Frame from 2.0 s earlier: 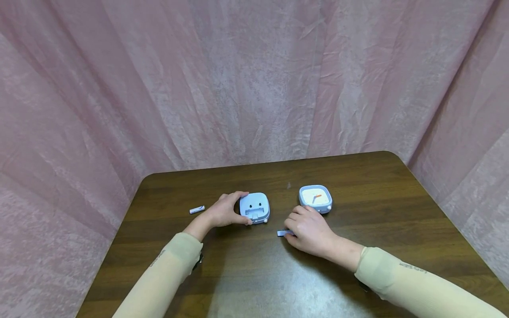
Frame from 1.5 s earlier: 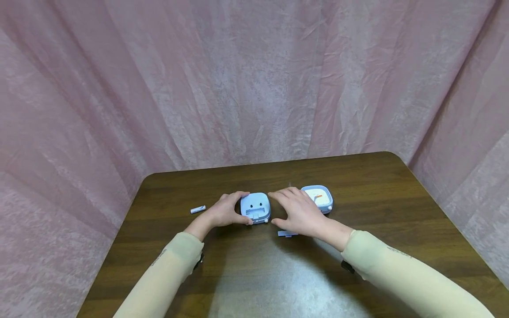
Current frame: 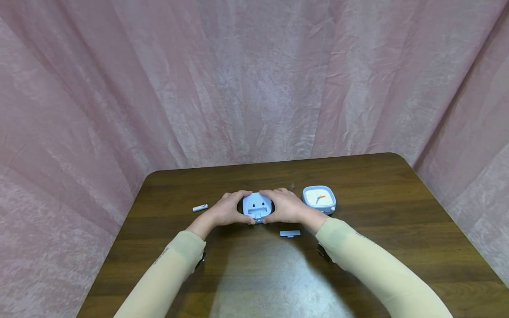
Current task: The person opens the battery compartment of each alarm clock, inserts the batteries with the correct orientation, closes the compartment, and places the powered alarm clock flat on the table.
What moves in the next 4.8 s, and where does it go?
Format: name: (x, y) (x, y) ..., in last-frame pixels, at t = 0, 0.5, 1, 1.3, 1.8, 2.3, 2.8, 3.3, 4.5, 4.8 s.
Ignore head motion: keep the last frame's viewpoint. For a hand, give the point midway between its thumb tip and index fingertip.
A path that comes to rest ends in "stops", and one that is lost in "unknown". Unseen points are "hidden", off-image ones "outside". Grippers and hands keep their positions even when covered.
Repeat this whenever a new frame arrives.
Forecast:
left hand: (251, 205) (251, 205) (251, 205) (251, 205) (247, 199) (228, 190) (209, 198) (205, 204) stops

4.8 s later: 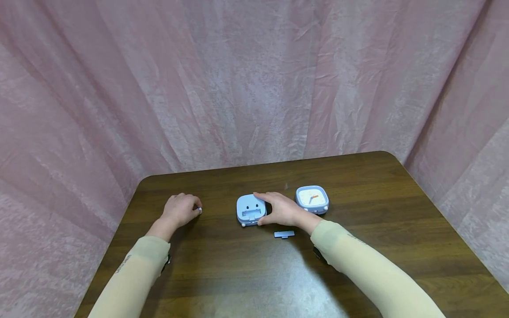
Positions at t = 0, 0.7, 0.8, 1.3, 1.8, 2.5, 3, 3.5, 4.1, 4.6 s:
white AA battery: (200, 210) (203, 205) (204, 205) (213, 201) (223, 201) (238, 203) (248, 205) (251, 209) stops
left hand: (199, 210) (205, 200) (206, 199) (215, 195) (225, 196) (240, 199) (251, 203) (255, 205) (255, 208) (257, 210)

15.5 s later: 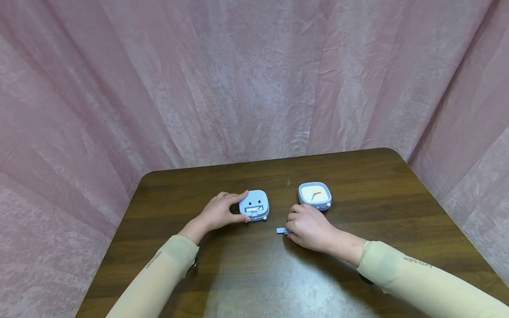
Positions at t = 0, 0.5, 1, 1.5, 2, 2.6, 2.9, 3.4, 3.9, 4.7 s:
light blue battery cover: (283, 231) (282, 230) (283, 230) (281, 229) (279, 226) (271, 216) (264, 214) (255, 214) (251, 213) (250, 213)
right hand: (286, 231) (287, 231) (286, 231) (285, 229) (282, 223) (273, 214) (267, 210) (259, 208) (256, 209) (253, 208)

